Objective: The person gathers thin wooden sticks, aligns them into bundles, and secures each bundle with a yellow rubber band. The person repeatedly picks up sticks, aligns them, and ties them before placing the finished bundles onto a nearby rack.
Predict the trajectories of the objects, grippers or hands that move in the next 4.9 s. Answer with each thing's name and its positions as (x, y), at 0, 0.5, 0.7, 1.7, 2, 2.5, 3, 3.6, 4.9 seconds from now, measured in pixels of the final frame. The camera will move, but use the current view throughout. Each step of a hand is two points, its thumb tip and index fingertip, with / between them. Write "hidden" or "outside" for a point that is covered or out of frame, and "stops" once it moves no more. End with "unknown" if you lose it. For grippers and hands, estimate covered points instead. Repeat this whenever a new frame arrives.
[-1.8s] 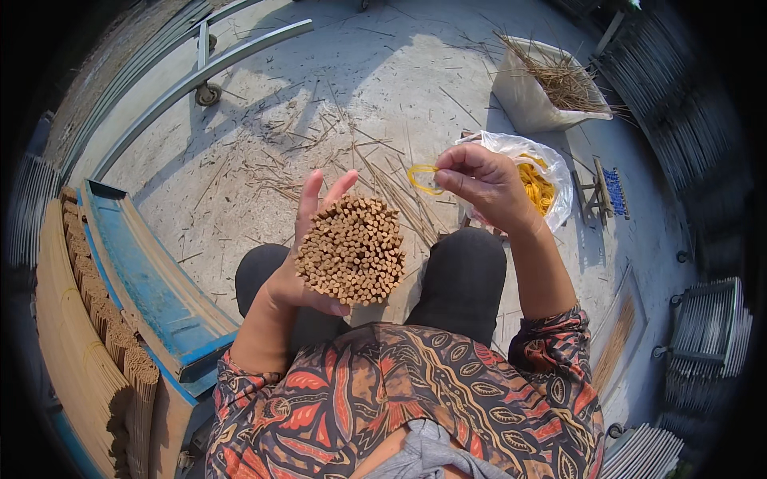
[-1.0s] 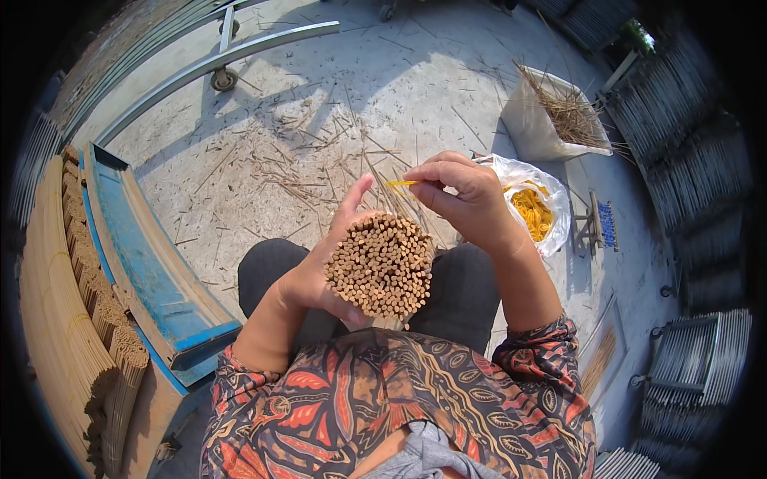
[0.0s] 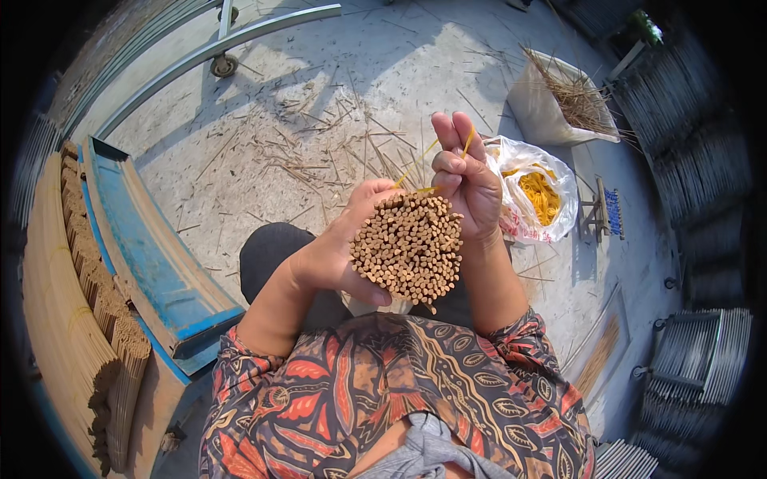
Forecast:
bundle of thin wooden sticks: (406, 249) (421, 248) (420, 245) (409, 226) (412, 225) (405, 223) (399, 216) (434, 244) (480, 166)
yellow rubber band: (429, 162) (472, 219) (493, 251) (395, 248) (404, 251) (397, 256) (391, 261) hidden (141, 136)
left hand: (385, 304)/(405, 197) (398, 306)/(423, 196) (412, 300)/(428, 188) (388, 216)/(396, 166) (372, 196)/(407, 168) (390, 251)/(382, 163) (416, 268)/(418, 231) (419, 280)/(420, 245) (473, 269)/(476, 200)
right hand: (473, 155)/(464, 119) (474, 348)/(499, 169) (446, 344)/(420, 218) (441, 261)/(361, 154) (453, 292)/(474, 126) (467, 296)/(480, 137) (405, 284)/(422, 183) (394, 288)/(392, 252) (604, 264)/(592, 143)

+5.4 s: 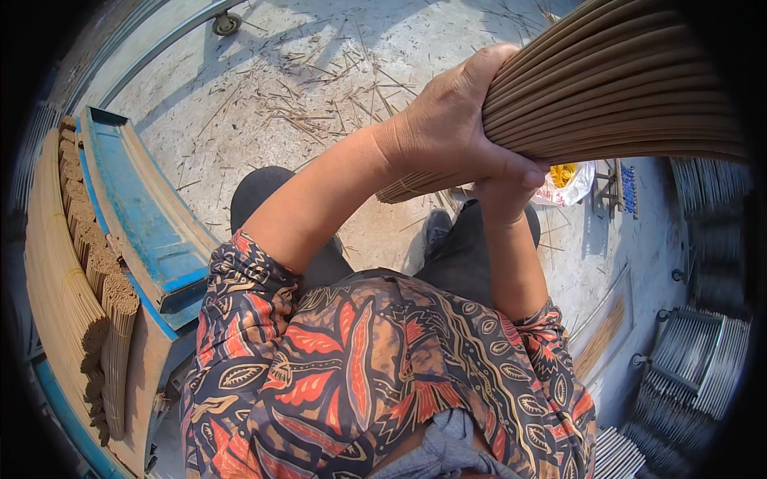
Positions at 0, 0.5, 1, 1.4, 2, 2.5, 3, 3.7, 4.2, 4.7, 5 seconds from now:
bundle of thin wooden sticks: (539, 114) (443, 118) (438, 94) (474, 113) (503, 144) (446, 179) (414, 235) (353, 278) (372, 243) stops
left hand: (528, 183)/(537, 68) (438, 197)/(407, 108) (434, 163)/(409, 94) (470, 172)/(452, 107) (485, 212)/(491, 165) (441, 252)/(419, 133) (421, 294)/(387, 169) (268, 224)/(322, 142) (338, 332)/(309, 142) (343, 322)/(323, 143) (337, 338)/(336, 149)
right hand: (543, 159)/(516, 102) (428, 188)/(417, 132) (431, 157)/(422, 95) (465, 162)/(458, 111) (490, 207)/(489, 129) (450, 259)/(457, 132) (396, 302)/(439, 164) (376, 357)/(365, 178) (546, 151)/(546, 148) (543, 147)/(543, 147) (545, 144)/(544, 145)

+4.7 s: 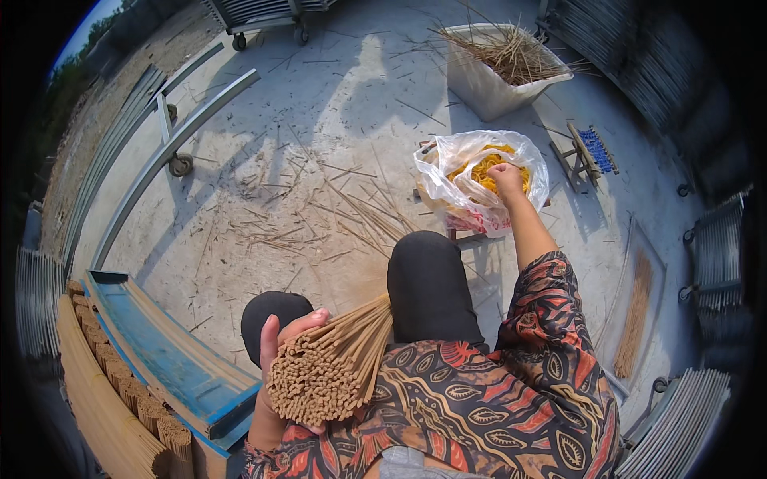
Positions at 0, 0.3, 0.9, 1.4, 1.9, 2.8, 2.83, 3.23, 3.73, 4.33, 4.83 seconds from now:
bundle of thin wooden sticks: (328, 365) (327, 368) (328, 371) (343, 364) (348, 358) (338, 294) (341, 288) (332, 318) (331, 334) (337, 331) (354, 334)
yellow rubber band: hidden hidden (317, 300) (309, 286) (348, 272) (368, 298) (368, 299) (375, 307) (379, 313) (387, 306) hidden
yellow rubber band: hidden hidden hidden hidden hidden hidden hidden hidden hidden (501, 173) (344, 265)
left hand: (331, 426)/(262, 311) (331, 437)/(271, 315) (317, 370)/(295, 294) (351, 414)/(328, 306) (354, 412)/(329, 305) (296, 306)/(305, 262) (297, 305)/(309, 263) (297, 324)/(319, 293) (281, 296)/(299, 276) (323, 300)/(336, 283) (345, 391)/(302, 241)
right hand: (486, 171)/(486, 170) (487, 165)/(488, 166) (332, 288)/(326, 280) (318, 280)/(317, 270) (397, 229)/(364, 199) (352, 391)/(324, 374) (351, 383)/(333, 367) (365, 278)/(338, 232) (476, 176)/(480, 178) (497, 155)/(498, 157) (358, 260)/(355, 250)

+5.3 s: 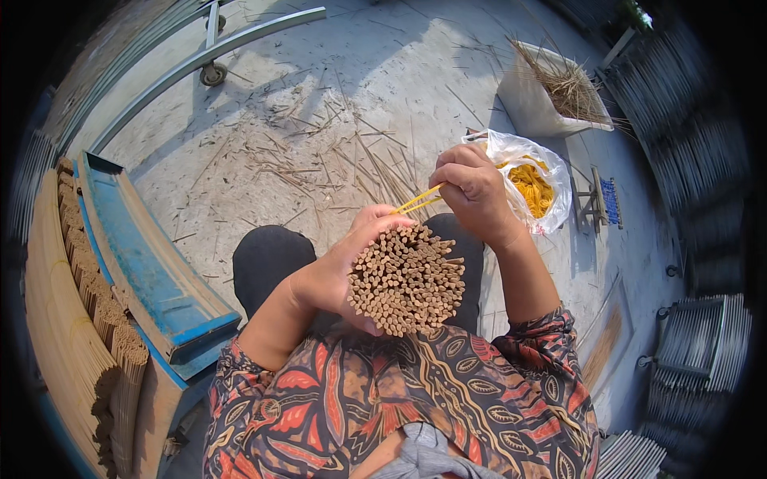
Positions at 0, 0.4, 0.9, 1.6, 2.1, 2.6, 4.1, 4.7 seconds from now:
bundle of thin wooden sticks: (406, 281) (420, 270) (436, 263) (387, 272) (413, 223) (406, 220) (419, 234) (348, 152)
yellow rubber band: hidden hidden hidden hidden (394, 268) (395, 275) hidden (360, 215)
yellow rubber band: (418, 200) (439, 177) (513, 244) (382, 226) (404, 252) (398, 250) hidden (341, 125)
left hand: (381, 337)/(412, 223) (396, 329)/(425, 222) (409, 316)/(437, 215) (381, 259)/(425, 177) (363, 192)/(383, 174) (375, 239)/(379, 205) (379, 240)/(388, 237) (349, 186)/(365, 185)
right hand: (438, 194)/(436, 186) (484, 167)/(449, 124) (464, 355)/(462, 197) (426, 287)/(422, 276) (413, 286)/(450, 170) (402, 281)/(435, 202) (372, 288)/(380, 248) (352, 250)/(385, 180)

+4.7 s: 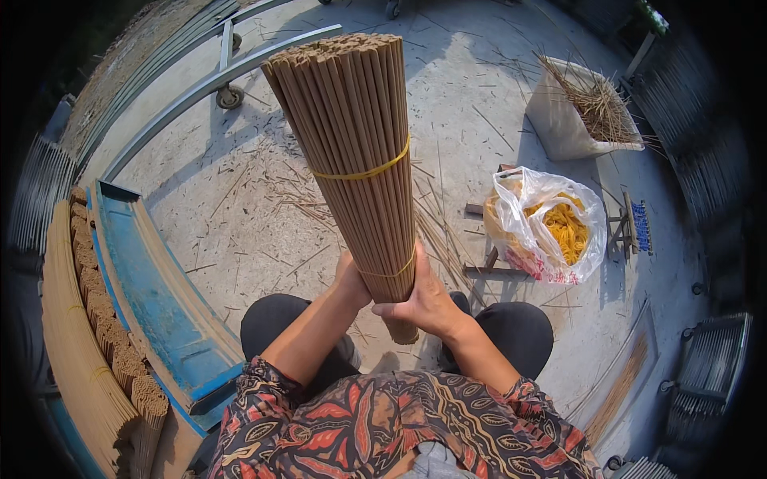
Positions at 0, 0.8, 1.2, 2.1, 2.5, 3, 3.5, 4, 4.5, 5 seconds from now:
bundle of thin wooden sticks: (372, 204) (405, 200) (371, 144) hidden hidden (111, 454) (117, 451) (120, 454) (122, 459) (146, 460)
yellow rubber band: hidden (396, 291) (338, 308) hidden hidden (102, 407) (106, 397) (112, 404) (114, 413) (162, 410)
yellow rubber band: (386, 273) (405, 249) (371, 190) hidden hidden (106, 474) hidden outside outside hidden
yellow rubber band: (363, 172) (403, 162) (358, 80) hidden hidden hidden hidden hidden hidden hidden
left hand: (373, 240)/(391, 238) (356, 224)/(390, 226) (297, 186)/(351, 180) unknown
right hand: (377, 312)/(412, 235) (397, 288)/(414, 250) (362, 274)/(389, 235) unknown

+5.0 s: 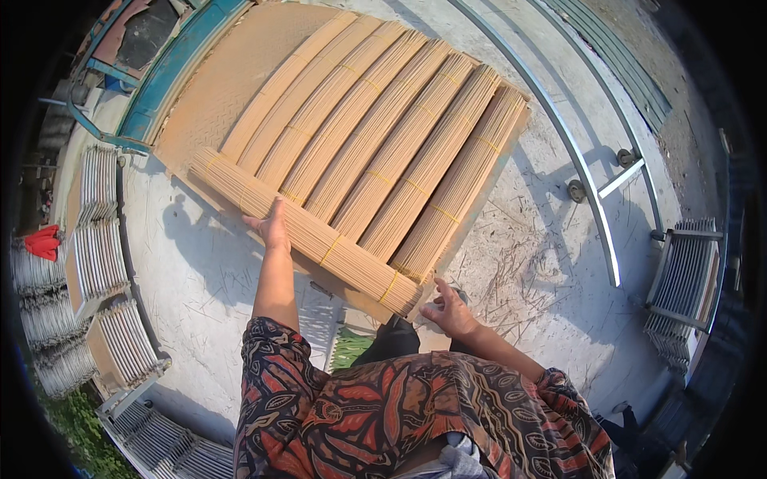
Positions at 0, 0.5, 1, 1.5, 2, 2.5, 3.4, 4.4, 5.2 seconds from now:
left hand: (279, 199)/(245, 219) (332, 238)/(305, 225) (482, 225)/(468, 194) (586, 233)/(582, 215) (614, 305)/(612, 295) (642, 339)/(640, 332) (674, 380)/(672, 375) (688, 332)/(684, 326) (694, 323)/(689, 320)
right hand: (419, 312)/(438, 279) (507, 338)/(512, 333) (534, 384)/(535, 385) (539, 432)/(534, 433) (535, 401)/(530, 401) (619, 415)/(615, 415) (648, 422)/(646, 422) (693, 347)/(692, 346) (698, 329)/(693, 329)

